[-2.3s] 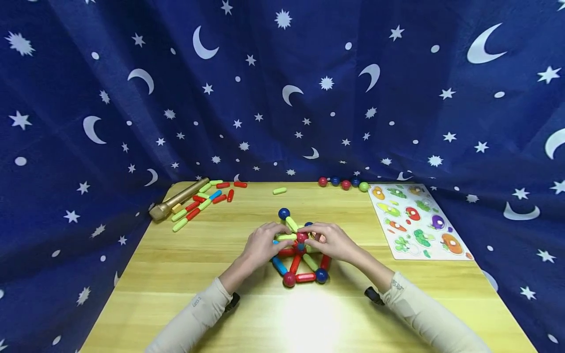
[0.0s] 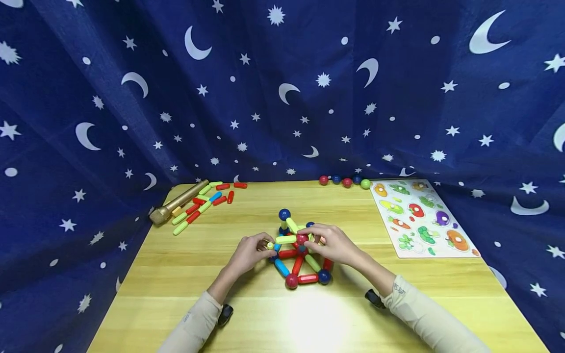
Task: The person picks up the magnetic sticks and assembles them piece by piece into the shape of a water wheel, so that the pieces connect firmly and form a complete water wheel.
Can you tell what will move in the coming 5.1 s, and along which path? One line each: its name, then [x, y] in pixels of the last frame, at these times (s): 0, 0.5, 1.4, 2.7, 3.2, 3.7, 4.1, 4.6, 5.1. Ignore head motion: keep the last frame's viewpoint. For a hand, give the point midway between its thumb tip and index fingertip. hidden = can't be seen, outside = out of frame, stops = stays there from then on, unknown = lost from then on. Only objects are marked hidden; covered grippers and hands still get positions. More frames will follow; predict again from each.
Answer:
lime green magnetic ball: [365, 183] [365, 183] [361, 179] [265, 243] [273, 228] stops
left hand: [281, 251] [283, 252] [280, 253] [279, 257] [280, 256] [278, 238] [273, 226] [191, 224] [199, 227]
right hand: [307, 242] [309, 240] [368, 182] [279, 248] [300, 229] [306, 241] [302, 245] stops

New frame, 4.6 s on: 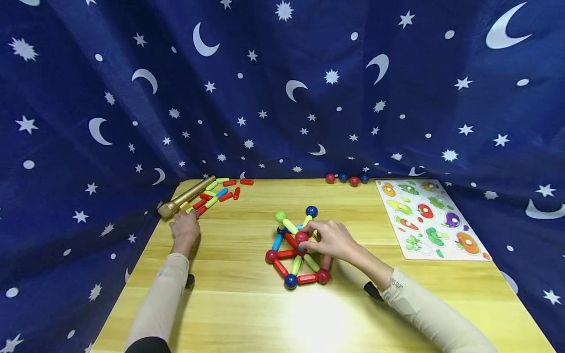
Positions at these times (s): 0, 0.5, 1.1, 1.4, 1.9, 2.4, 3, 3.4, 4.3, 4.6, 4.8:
lime green magnetic stick: [188, 215] [192, 222] [249, 217] [285, 232] stops
red magnetic stick: [200, 211] [200, 211] [200, 211] [200, 211] [200, 211] [212, 210] [230, 210] [269, 244] stops
left hand: [198, 220] [206, 223] [258, 220] [293, 233] [236, 205] [218, 211] [238, 211] [279, 248] [280, 254] stops
right hand: [307, 243] [307, 242] [308, 242] [308, 242] [308, 243] [310, 243] [309, 242] [308, 242] [353, 186] [359, 186] [355, 190]

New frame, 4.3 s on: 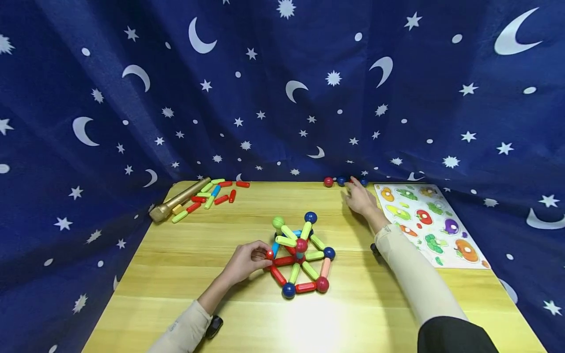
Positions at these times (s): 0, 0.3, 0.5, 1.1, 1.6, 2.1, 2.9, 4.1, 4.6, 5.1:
red magnetic stick: [269, 255] [270, 256] [268, 256] [271, 255] [268, 256] [268, 258] [277, 232] stops
red magnetic ball: [352, 188] [351, 188] [350, 195] [269, 232] [268, 242] [276, 220] stops
red magnetic stick: [232, 195] [232, 195] [232, 195] [232, 195] [232, 195] [232, 195] [232, 195] [276, 245] stops
left hand: [277, 261] [278, 262] [277, 262] [278, 262] [276, 260] [275, 261] [246, 212] [280, 249] [261, 218] [229, 209]
right hand: [352, 190] [358, 190] [354, 194] [274, 237] [271, 249] [279, 244] [325, 239] [329, 247] stops

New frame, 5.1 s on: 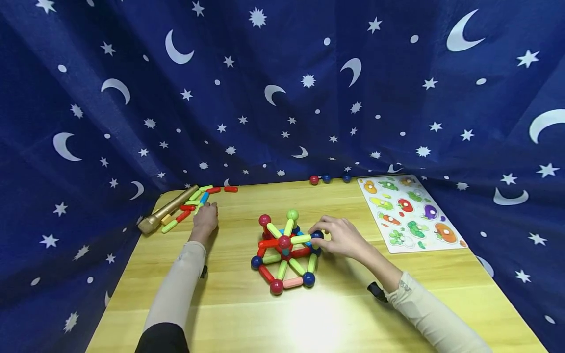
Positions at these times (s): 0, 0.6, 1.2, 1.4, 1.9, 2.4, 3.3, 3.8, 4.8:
red magnetic stick: [211, 206] [247, 242] [255, 255] stops
red magnetic ball: [314, 179] [314, 179] [314, 179] [314, 179] [312, 180] [311, 185] [252, 232] [248, 244] [251, 255]
left hand: [218, 214] [256, 247] [263, 260] stops
right hand: [316, 240] [316, 240] [315, 238] [310, 219] [319, 184] [317, 186] [260, 238] [255, 249] [308, 227]

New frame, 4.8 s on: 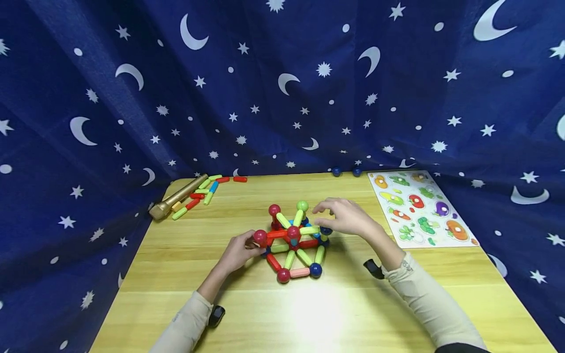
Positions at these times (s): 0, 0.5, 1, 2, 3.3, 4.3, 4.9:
magnetic stick-and-ball wheel: [293, 244] [296, 242] [295, 241] [295, 243] [307, 249] [300, 246] [300, 243]
lime green magnetic ball: [302, 206] [302, 206] [302, 206] [283, 212] [289, 259] [293, 262] [293, 257]
red magnetic stick: [263, 247] [276, 263] [338, 239] stops
red magnetic ball: [260, 237] [260, 237] [260, 237] [260, 237] [260, 237] [260, 237] [335, 227]
left hand: [270, 248] [275, 265] [254, 201] [287, 210] [299, 259] [303, 264] [273, 225]
right hand: [318, 219] [321, 211] [307, 203] [333, 242] [350, 249] [337, 244] [338, 228]

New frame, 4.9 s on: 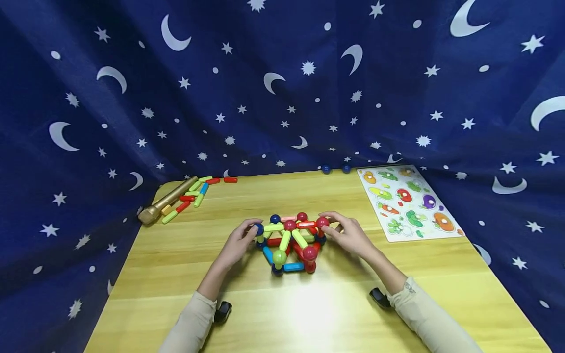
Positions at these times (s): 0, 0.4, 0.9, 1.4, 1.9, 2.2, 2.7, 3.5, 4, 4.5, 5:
lime green magnetic stick: [169, 217] [181, 217] [192, 216] [209, 217] [266, 244] [268, 246] [267, 239] [264, 229] stops
red magnetic stick: [183, 207] [191, 207] [200, 208] [210, 207] [208, 209] [208, 209] [208, 209] [209, 207] [212, 208] [281, 250] [292, 248]
right hand: [327, 225] [331, 239] [326, 240] [326, 239] [327, 238] [328, 239] [327, 240] [326, 238] stops

